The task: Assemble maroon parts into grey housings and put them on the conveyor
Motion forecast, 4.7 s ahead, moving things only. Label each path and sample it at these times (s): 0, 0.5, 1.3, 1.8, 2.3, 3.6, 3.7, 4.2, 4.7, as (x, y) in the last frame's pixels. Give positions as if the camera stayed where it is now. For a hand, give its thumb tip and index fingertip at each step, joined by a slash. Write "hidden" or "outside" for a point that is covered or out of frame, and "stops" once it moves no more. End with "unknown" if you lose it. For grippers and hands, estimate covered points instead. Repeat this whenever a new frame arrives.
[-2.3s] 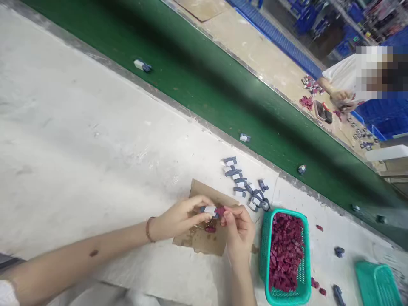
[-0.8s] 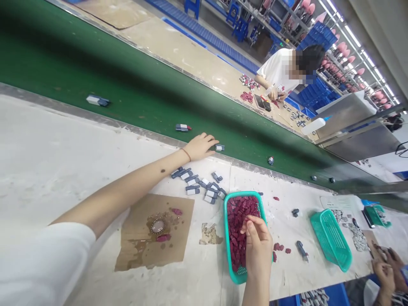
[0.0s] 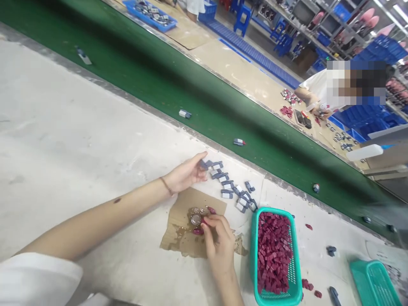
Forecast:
grey housing: (203, 165) (184, 189) (187, 206) (186, 207) (182, 207) (218, 219) (232, 201) (244, 172) (252, 151)
grey housing: (185, 114) (185, 114) (185, 114) (185, 114) (185, 114) (185, 114) (185, 114) (185, 114) (281, 165)
maroon plastic part: (203, 220) (202, 215) (201, 207) (193, 206) (190, 210) (225, 226) (240, 209) (251, 175) (258, 152)
left hand: (211, 150)/(205, 166) (193, 193)/(194, 194) (191, 211)/(195, 213) (191, 212)/(195, 215) (193, 212)/(191, 217) (225, 221)/(215, 216) (233, 207)/(226, 202) (253, 152)/(254, 146) (267, 165)/(272, 164)
right hand: (207, 225)/(201, 223) (194, 223)/(186, 221) (208, 211)/(207, 210) (200, 212)/(198, 210) (198, 216)/(197, 213) (219, 233)/(216, 225) (239, 238)/(236, 227) (272, 242)/(267, 235) (284, 249)/(282, 243)

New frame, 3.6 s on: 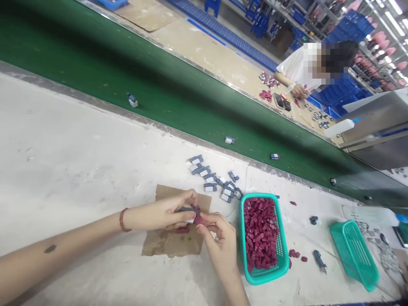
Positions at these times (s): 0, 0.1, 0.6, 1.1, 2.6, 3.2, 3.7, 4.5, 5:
grey housing: (188, 214) (204, 194) (217, 160) (225, 138) stops
grey housing: (229, 140) (229, 140) (229, 140) (253, 147) (148, 192) (154, 198) (156, 206) (167, 211) (210, 149)
maroon plastic part: (198, 219) (212, 200) (224, 163) (231, 138) stops
maroon plastic part: hidden hidden hidden (269, 229) (166, 215) (169, 213) (175, 206) (175, 211) (216, 150)
left hand: (202, 214)/(195, 211) (210, 198)/(206, 194) (232, 139)/(233, 133) (249, 151)/(253, 149) (161, 197)/(172, 189) (165, 202)/(169, 204) (165, 208)/(170, 216) (173, 214)/(176, 221) (211, 149)/(207, 147)
right hand: (200, 226)/(196, 219) (222, 226)/(218, 217) (259, 224)/(254, 217) (268, 228)/(267, 223) (172, 216)/(172, 229) (177, 215)/(174, 223) (183, 208)/(184, 212) (182, 214)/(177, 219) (248, 231)/(244, 220)

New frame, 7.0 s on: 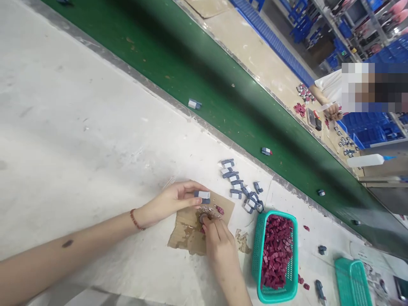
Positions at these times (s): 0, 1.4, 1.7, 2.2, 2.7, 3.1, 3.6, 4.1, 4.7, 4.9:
grey housing: (203, 196) (201, 218) (200, 219) (205, 213) (237, 130) (252, 144) stops
grey housing: (194, 105) (194, 105) (194, 105) (194, 105) (194, 105) (259, 155) (253, 167) (204, 188) (196, 191) (195, 194)
maroon plastic part: hidden (213, 220) (209, 220) (215, 217) (251, 135) (257, 145) stops
maroon plastic part: hidden hidden hidden hidden hidden (273, 242) (251, 241) (205, 221) (203, 223) (201, 224)
left hand: (207, 202)/(207, 192) (205, 220)/(207, 221) (206, 221)/(206, 225) (211, 217)/(214, 218) (234, 124)/(229, 122) (250, 156)/(254, 149) (247, 155)/(245, 165) (209, 189)/(210, 187) (203, 197)/(204, 192) (202, 200)/(201, 194)
right hand: (207, 226)/(198, 218) (217, 222)/(214, 224) (212, 224)/(208, 226) (217, 224)/(212, 216) (275, 243)/(272, 237) (278, 244)/(275, 244) (258, 242)/(254, 241) (207, 224)/(201, 222) (205, 223)/(199, 224) (203, 224)/(197, 224)

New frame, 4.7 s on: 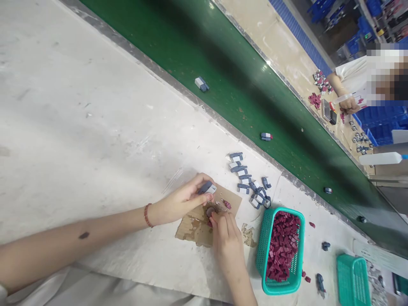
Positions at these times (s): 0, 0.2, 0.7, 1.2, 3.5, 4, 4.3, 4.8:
grey housing: (207, 188) (205, 190) (210, 207) (210, 210) (281, 144) stops
grey housing: (201, 84) (201, 84) (201, 84) (201, 84) hidden hidden (206, 168) (186, 158)
maroon plastic part: (211, 218) (210, 218) (229, 217) (223, 213) hidden (286, 148) stops
white glue bottle with blue nozzle: (378, 255) (378, 255) (378, 255) (378, 255) hidden hidden hidden (236, 254)
left hand: (214, 194)/(214, 188) (212, 196)/(210, 189) (213, 212)/(222, 202) (213, 217)/(217, 209) (283, 155)/(279, 153) (256, 151)/(253, 152) (214, 157)/(215, 158) (201, 154)/(205, 158)
right hand: (214, 218)/(207, 219) (212, 219)/(205, 219) (237, 213)/(232, 224) (228, 205)/(226, 222) unknown

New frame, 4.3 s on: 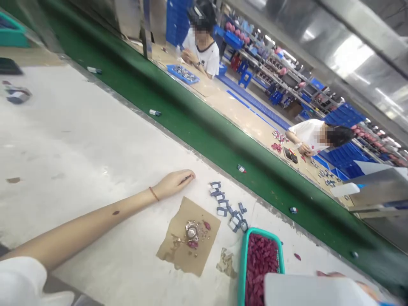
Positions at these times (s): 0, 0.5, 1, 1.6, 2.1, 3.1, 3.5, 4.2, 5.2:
grey housing: (186, 178) (180, 179) hidden hidden hidden hidden (188, 188) stops
grey housing: (155, 112) (155, 112) (155, 112) (155, 112) (155, 112) (201, 154) (191, 192) (194, 208) (191, 205)
maroon plastic part: hidden hidden hidden hidden hidden hidden hidden (259, 247) (190, 218)
white glue bottle with blue nozzle: hidden (203, 263) (200, 262) (200, 264) outside (321, 299) (319, 296) stops
left hand: (193, 177)/(195, 180) (185, 177)/(188, 181) (185, 184)/(184, 189) (186, 183)/(185, 188) (186, 181)/(193, 181) (208, 158)/(203, 159) (194, 193)/(193, 190) (200, 208)/(194, 209) (195, 214)/(197, 210)

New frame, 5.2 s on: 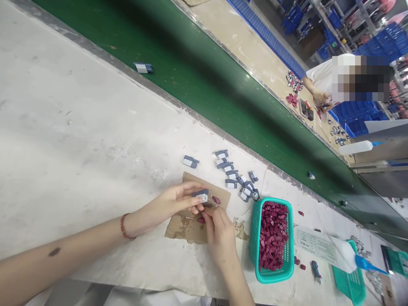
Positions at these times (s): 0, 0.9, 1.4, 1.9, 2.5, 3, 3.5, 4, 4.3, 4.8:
grey housing: (200, 196) (203, 217) (204, 220) (245, 199) (262, 138) stops
grey housing: (143, 68) (143, 68) (143, 68) (143, 68) (192, 107) (217, 127) (196, 191) (199, 209) (197, 215) (195, 218)
maroon plastic part: (202, 213) (215, 218) (214, 221) (259, 206) (272, 142) stops
maroon plastic part: hidden hidden hidden hidden (288, 218) (232, 219) (207, 210) (218, 217) (209, 219) (203, 219)
left hand: (207, 200)/(207, 190) (205, 216)/(200, 229) (203, 218)/(195, 230) (230, 195)/(228, 193) (222, 121)/(224, 111) (217, 123)/(218, 122) (199, 187)/(201, 179) (202, 205)/(204, 211) (200, 209)/(198, 225) (198, 216)/(189, 230)
right hand: (207, 214)/(199, 215) (219, 220)/(216, 220) (210, 224)/(205, 226) (260, 223)/(257, 213) (288, 222)/(285, 216) (234, 222)/(232, 220) (211, 214)/(205, 211) (220, 218)/(218, 216) (213, 221)/(212, 219) (205, 222)/(201, 222)

